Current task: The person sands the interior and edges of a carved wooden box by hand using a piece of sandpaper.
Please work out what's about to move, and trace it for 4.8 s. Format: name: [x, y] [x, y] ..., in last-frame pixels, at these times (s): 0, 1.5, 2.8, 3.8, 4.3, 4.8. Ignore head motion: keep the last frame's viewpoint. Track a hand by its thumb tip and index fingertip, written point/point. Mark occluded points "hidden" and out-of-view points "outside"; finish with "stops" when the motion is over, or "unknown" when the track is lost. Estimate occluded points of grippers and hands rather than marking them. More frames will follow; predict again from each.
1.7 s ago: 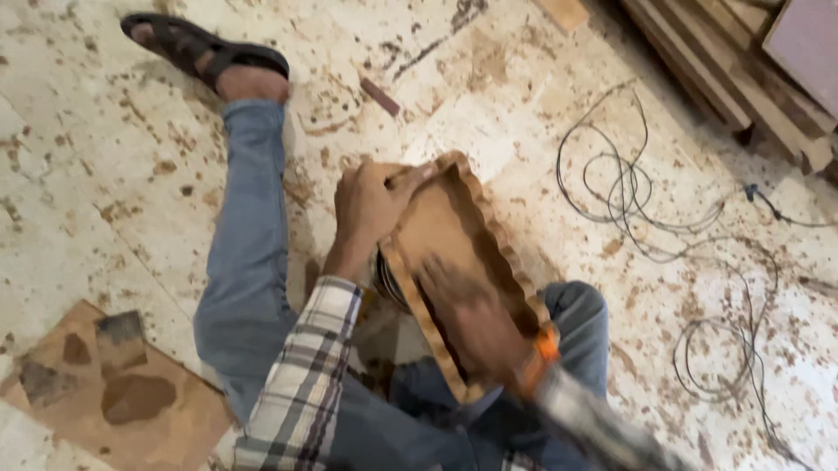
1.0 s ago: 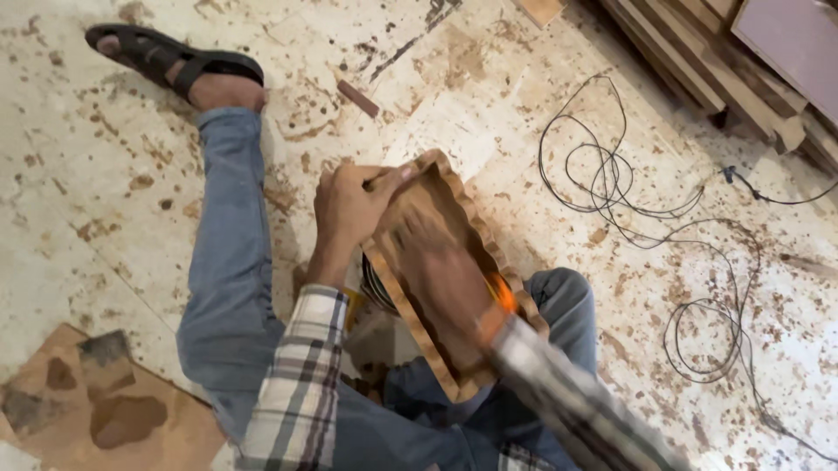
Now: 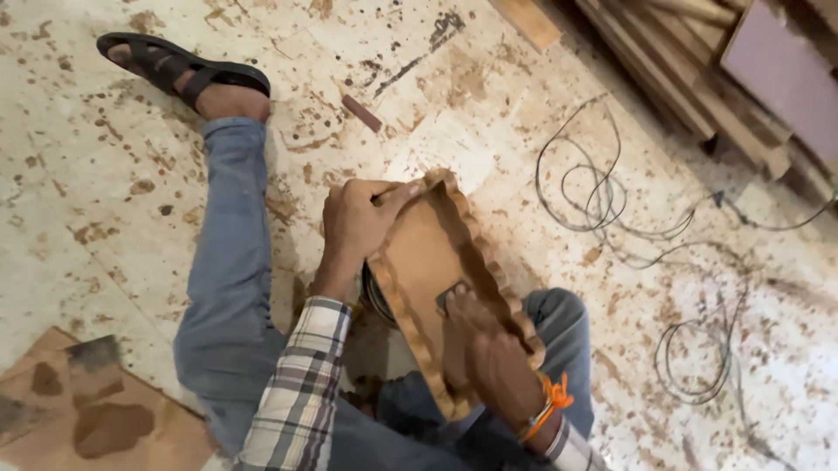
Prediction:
dark sandpaper piece: [454, 298] [443, 282] [440, 298] [440, 233] [434, 223] [427, 213]
right hand: [449, 319]/[446, 305] [457, 313]/[435, 269] [446, 323]/[425, 281] [456, 284]/[447, 236] [437, 272]/[435, 260] [432, 270]/[427, 220]

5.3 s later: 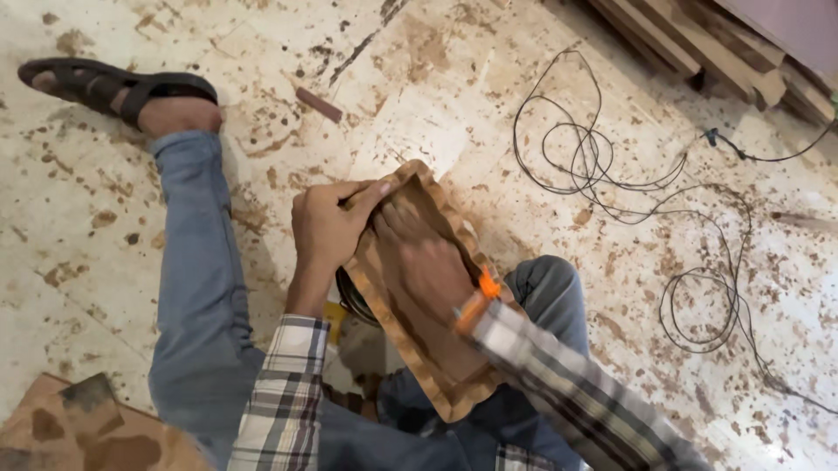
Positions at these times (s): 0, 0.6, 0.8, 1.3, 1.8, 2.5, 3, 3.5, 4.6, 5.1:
scalloped wooden box: [426, 285] [432, 284] [430, 287] [429, 285] [431, 282] [436, 288] [419, 284] [385, 294] [391, 293] [386, 298]
dark sandpaper piece: [385, 212] [415, 301] [371, 235] [373, 231] [379, 226] [433, 302] [436, 336] hidden [342, 297] [310, 248]
left hand: [384, 187]/[372, 185] [385, 186]/[370, 185] [385, 188]/[373, 186] [387, 181]/[374, 182] [388, 181]/[376, 181] [394, 184]/[379, 180] [369, 186]/[360, 185] [282, 205]/[302, 222] [285, 209]/[307, 224] [286, 216]/[311, 220]
right hand: [410, 277]/[415, 277] [425, 330]/[397, 288] [400, 282]/[395, 276] [398, 275]/[393, 265] [402, 277]/[399, 263] [441, 331]/[417, 285] [454, 368]/[442, 333] [346, 312]/[341, 280] [339, 301]/[331, 264] [325, 280]/[317, 243]

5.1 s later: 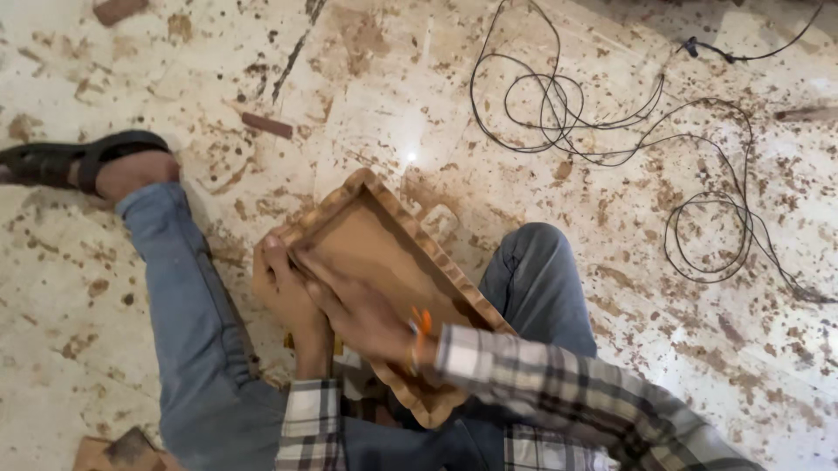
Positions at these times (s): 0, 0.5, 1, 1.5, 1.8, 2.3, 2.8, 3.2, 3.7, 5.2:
scalloped wooden box: [390, 293] [403, 293] [394, 271] [396, 275] [398, 274] [405, 271] [404, 271] [405, 270] [406, 270] [409, 277]
dark sandpaper piece: [300, 263] [313, 253] [364, 324] hidden hidden hidden hidden hidden hidden hidden
left hand: [270, 236]/[298, 232] [277, 235]/[302, 228] [274, 224]/[301, 231] [280, 214]/[303, 236] [276, 218]/[301, 235] [279, 220]/[306, 244] [280, 218]/[306, 237] [277, 219]/[306, 242] [281, 222]/[305, 235] [287, 212]/[311, 220]
right hand: [321, 292]/[307, 255] [336, 296]/[317, 256] [343, 335]/[339, 273] [330, 392]/[337, 285] [321, 376]/[328, 283] [351, 417]/[353, 298] [334, 394]/[349, 277] [345, 391]/[352, 284] [331, 401]/[346, 267] [290, 312]/[333, 234]

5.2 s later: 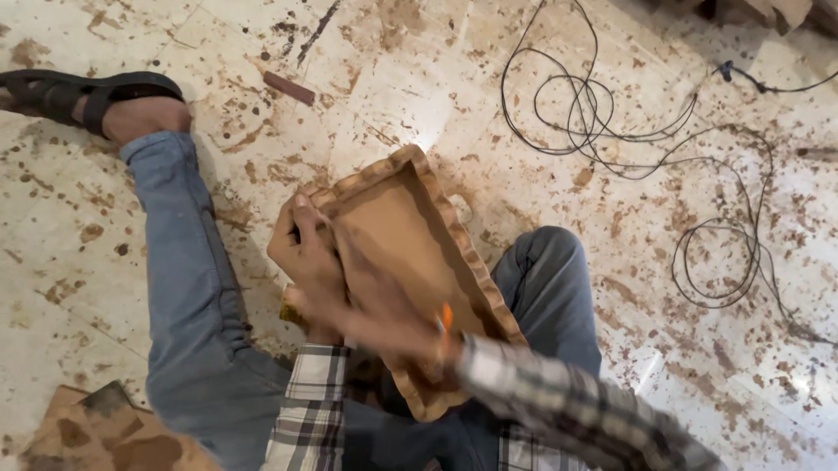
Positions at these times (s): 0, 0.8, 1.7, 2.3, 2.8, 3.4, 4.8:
scalloped wooden box: [414, 277] [393, 274] [399, 278] [406, 269] [414, 272] [418, 271] [427, 270]
dark sandpaper piece: hidden [457, 367] [324, 240] [361, 292] [366, 237] [378, 235] [386, 185]
right hand: [297, 304]/[342, 226] [446, 374]/[447, 344] [334, 282]/[334, 225] [346, 315]/[350, 249] [385, 282]/[354, 246] [396, 267]/[354, 234] [400, 235]/[396, 220]

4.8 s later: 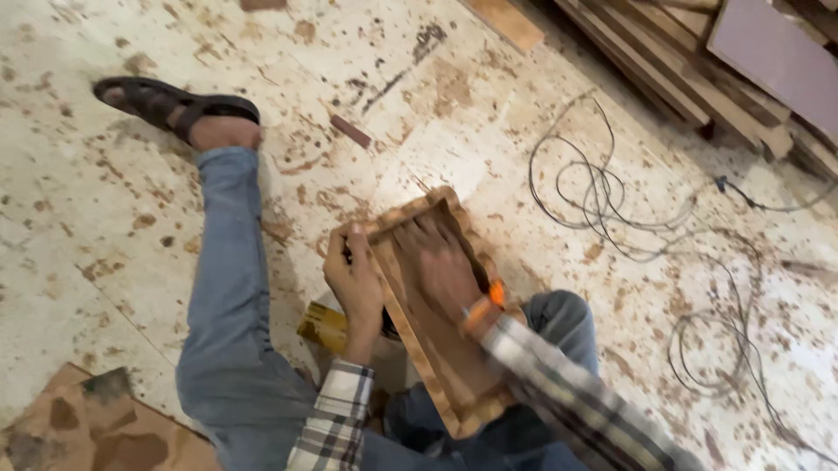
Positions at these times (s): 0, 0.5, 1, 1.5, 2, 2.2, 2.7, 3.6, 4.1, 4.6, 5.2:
scalloped wooden box: [445, 307] [445, 302] [451, 295] [450, 291] [448, 290] [450, 286] [448, 276] [424, 210] [443, 237] [452, 236] [456, 235]
dark sandpaper piece: [415, 230] [401, 245] [409, 247] [422, 214] [428, 233] [439, 262] [540, 261] [486, 292] [422, 301] hidden hidden
left hand: [353, 225]/[367, 236] [350, 219]/[363, 225] [355, 217]/[369, 223] [354, 220]/[367, 227] [349, 219]/[364, 226] [347, 217]/[362, 224] [385, 262]/[334, 250] [396, 248]/[417, 165] [407, 273]/[448, 190] [415, 281]/[453, 193] [421, 282]/[456, 199]
right hand: [420, 276]/[417, 263] [423, 271]/[388, 231] [429, 283]/[410, 260] [425, 272]/[412, 227] [430, 265]/[413, 221] [447, 302]/[429, 256] [567, 269]/[546, 247] [497, 303]/[487, 292] [444, 332]/[409, 315] [427, 328]/[417, 306] [446, 306]/[435, 274]

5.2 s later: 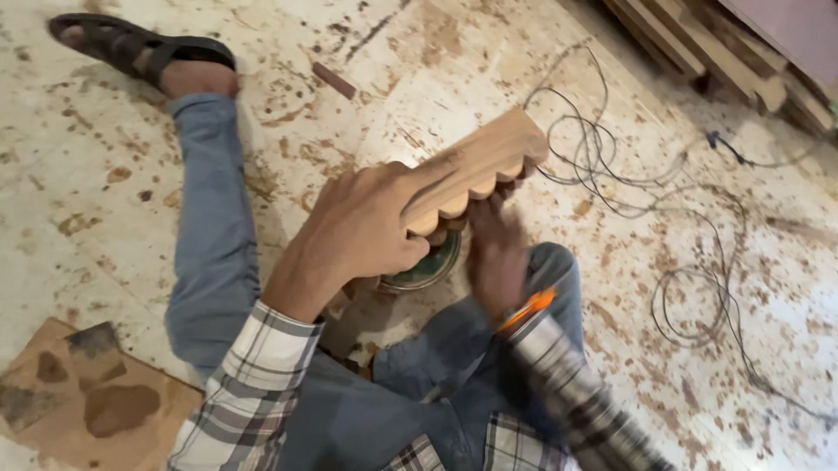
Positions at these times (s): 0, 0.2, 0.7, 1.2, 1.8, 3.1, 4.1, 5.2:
scalloped wooden box: [448, 190] [447, 192] [443, 192] [456, 185] [454, 197] [460, 189] [470, 188] [467, 187]
dark sandpaper piece: hidden hidden hidden [446, 245] [483, 226] [474, 225] hidden hidden
left hand: [413, 238]/[448, 153] [414, 242]/[450, 158] [418, 243]/[445, 161] [413, 245]/[457, 163] [402, 258]/[456, 176] [401, 250]/[456, 162] [421, 251]/[467, 171] [433, 240]/[465, 160]
right hand: [436, 263]/[425, 232] [404, 300]/[394, 280] [460, 260]/[447, 238] [463, 261]/[456, 245] [469, 243]/[463, 221] [485, 247]/[471, 220] [399, 293]/[395, 266] [425, 283]/[421, 264]

